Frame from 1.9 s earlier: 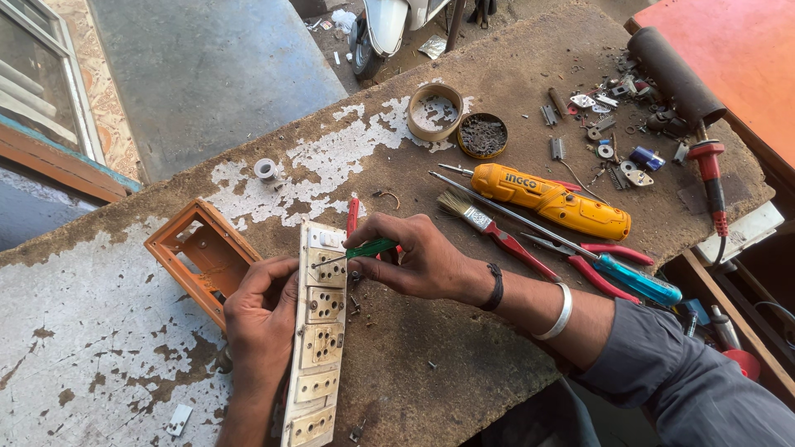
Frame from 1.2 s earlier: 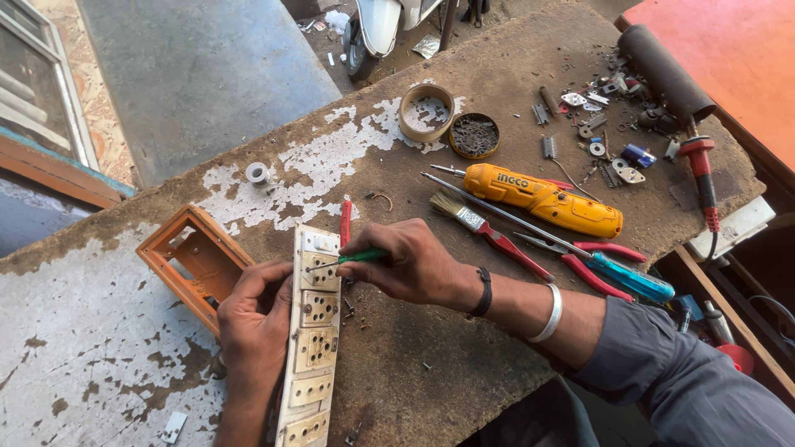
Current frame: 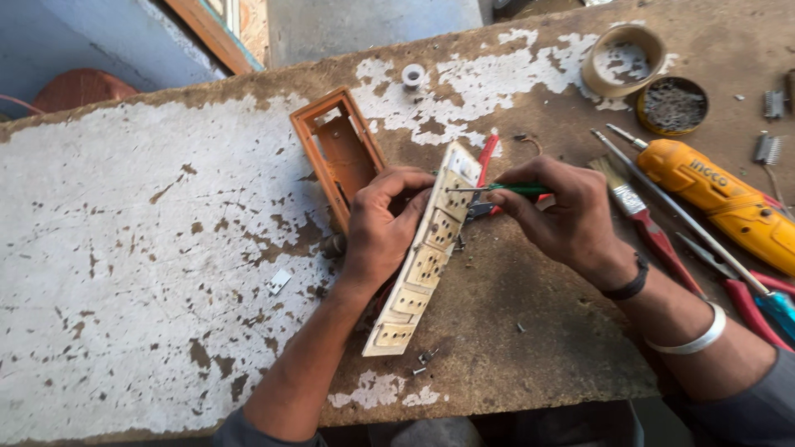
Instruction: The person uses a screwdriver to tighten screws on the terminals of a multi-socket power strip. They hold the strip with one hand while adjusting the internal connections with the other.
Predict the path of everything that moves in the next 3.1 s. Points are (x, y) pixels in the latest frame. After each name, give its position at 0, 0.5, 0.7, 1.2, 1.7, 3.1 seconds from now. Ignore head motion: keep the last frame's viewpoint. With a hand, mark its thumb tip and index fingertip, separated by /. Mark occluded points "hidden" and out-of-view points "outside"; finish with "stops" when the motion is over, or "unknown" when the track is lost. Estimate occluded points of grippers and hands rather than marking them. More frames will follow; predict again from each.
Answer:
white multi-socket power strip panel: (430, 251) (428, 251) (430, 250) (416, 259) (412, 267) (409, 271)
small green screwdriver: (501, 189) (498, 190) (514, 188) (514, 174) (493, 191) (497, 191)
left hand: (438, 193)/(439, 185) (437, 194)/(440, 186) (435, 194)/(441, 189) (405, 183)/(412, 170) (424, 190)/(432, 179) (434, 193)/(438, 187)
right hand: (495, 198)/(506, 187) (497, 201)/(505, 190) (506, 192)/(512, 182) (508, 184)/(520, 171) (496, 202)/(501, 189) (490, 197)/(505, 187)

